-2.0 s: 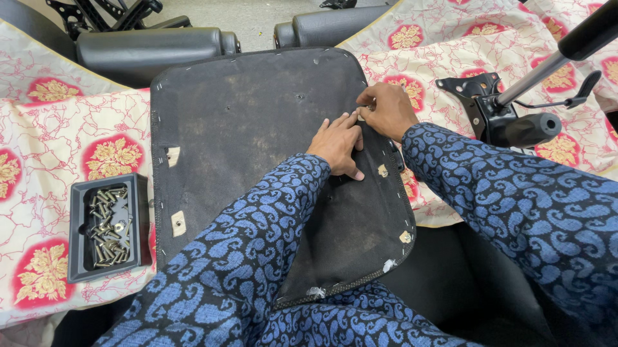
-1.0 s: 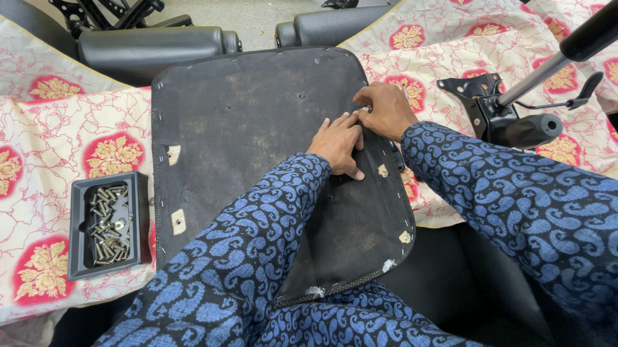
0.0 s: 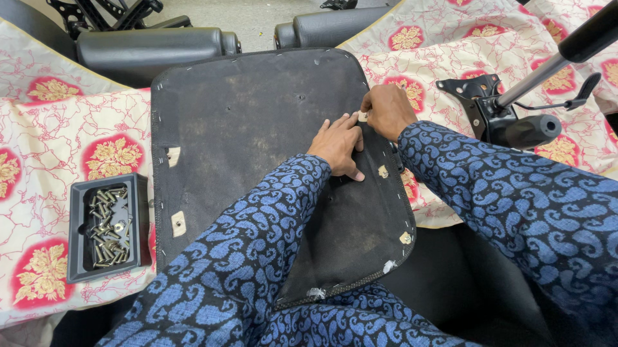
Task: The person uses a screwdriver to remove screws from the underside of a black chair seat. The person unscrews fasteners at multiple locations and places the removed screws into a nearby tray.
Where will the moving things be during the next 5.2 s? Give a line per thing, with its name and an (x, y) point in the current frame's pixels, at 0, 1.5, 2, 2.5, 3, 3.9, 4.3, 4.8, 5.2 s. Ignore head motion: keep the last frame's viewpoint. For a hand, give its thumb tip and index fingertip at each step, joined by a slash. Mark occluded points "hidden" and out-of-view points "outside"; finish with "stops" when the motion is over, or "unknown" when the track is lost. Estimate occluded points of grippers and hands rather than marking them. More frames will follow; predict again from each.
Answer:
black-handled screwdriver: hidden (404, 149) (404, 149) (404, 149) (404, 149) (404, 146) (409, 143) (408, 144) (420, 102)
brass-colored screw: (365, 113) (317, 183) (265, 179) hidden hidden hidden hidden hidden hidden
left hand: (360, 180)/(357, 150) (312, 179)/(314, 183) (254, 183)/(256, 183) (74, 225)/(105, 228) (58, 225)/(98, 227) (302, 205)/(269, 154) stops
right hand: (366, 113)/(365, 108) (324, 186)/(319, 180) (309, 194)/(311, 186) (311, 183)/(314, 181) (310, 182)/(314, 181) (401, 161)/(416, 154) (409, 166)/(421, 164) (411, 165)/(423, 165) (457, 119)/(455, 120)

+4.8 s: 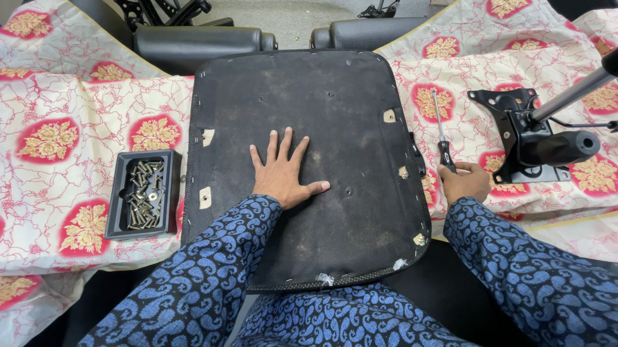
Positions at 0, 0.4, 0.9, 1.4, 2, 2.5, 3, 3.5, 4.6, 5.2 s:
black-handled screwdriver: (443, 143) (460, 98) (450, 130) (478, 133) (472, 132) (473, 128) (472, 131) (465, 137) stops
left hand: (330, 187)/(305, 139) (332, 187)/(305, 138) (376, 216)/(371, 151) (386, 227)/(397, 160) (381, 230)/(410, 166) (380, 228)/(397, 161) (378, 230)/(403, 169) stops
right hand: (444, 166)/(457, 167) (498, 119)/(495, 120) (508, 94)/(538, 81) (509, 105)/(566, 78) (483, 97)/(544, 59) (485, 95)/(550, 58) (486, 100)/(543, 64) (474, 106)/(527, 75) (516, 78)/(514, 68) (509, 74)/(521, 62)

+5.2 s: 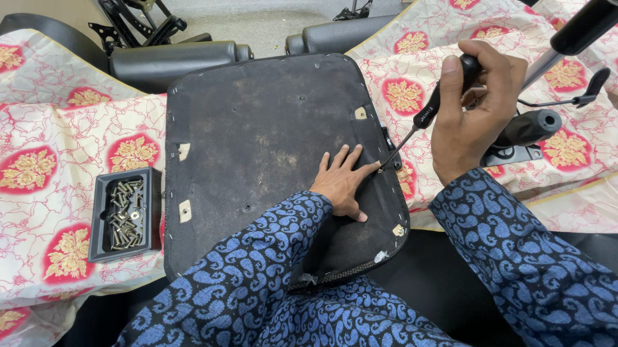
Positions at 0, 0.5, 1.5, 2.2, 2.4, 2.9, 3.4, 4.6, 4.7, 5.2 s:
right hand: (451, 62)/(461, 50) (457, 55)/(456, 51) (454, 53)/(457, 48) (447, 56)/(455, 47) (461, 60)/(460, 46) (472, 61)/(466, 46) (474, 62)/(473, 44) (458, 58)/(462, 48) (459, 59)/(464, 46) (461, 64)/(468, 50)

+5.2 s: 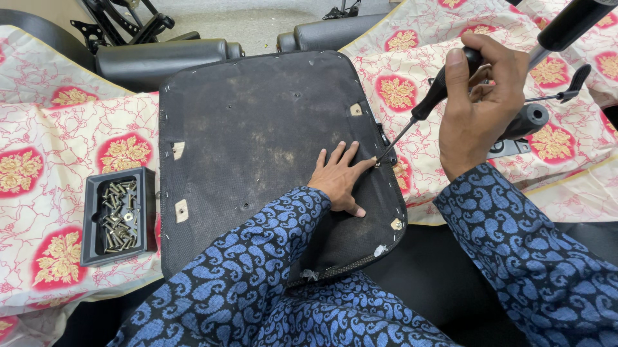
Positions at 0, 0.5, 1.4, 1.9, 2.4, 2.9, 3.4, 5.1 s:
right hand: (459, 57)/(465, 43) (458, 50)/(462, 40) (473, 54)/(466, 44) (492, 37)/(477, 49) (504, 18)/(468, 55) (521, 22)/(462, 67) (497, 22)/(456, 63) (495, 17)/(450, 47)

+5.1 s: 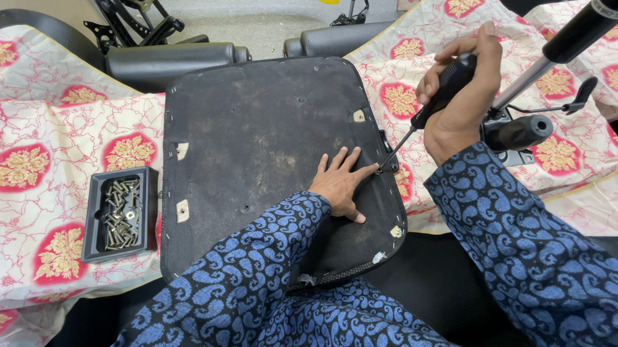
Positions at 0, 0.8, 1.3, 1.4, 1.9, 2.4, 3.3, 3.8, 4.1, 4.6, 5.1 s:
right hand: (494, 28)/(451, 56) (491, 34)/(461, 63) (504, 39)/(463, 71) (507, 38)/(470, 67) (502, 41)/(459, 79) (479, 31)/(460, 66) (484, 36)/(451, 67) (497, 31)/(457, 61) (507, 33)/(448, 68) (474, 25)/(454, 62) (511, 18)/(449, 58)

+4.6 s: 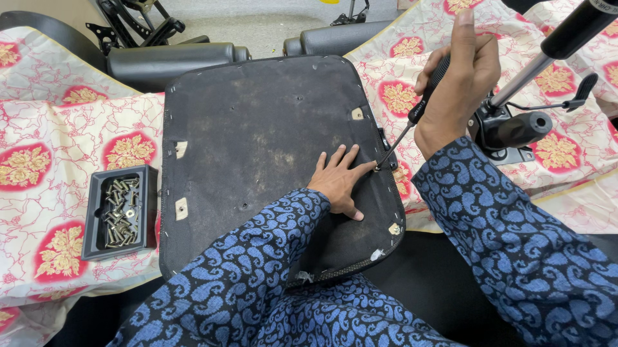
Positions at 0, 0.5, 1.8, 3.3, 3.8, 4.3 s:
right hand: (472, 20)/(453, 57) (510, 13)/(448, 54) (509, 8)/(449, 49) (484, 15)/(458, 46) (494, 16)/(453, 50) (515, 16)/(457, 52)

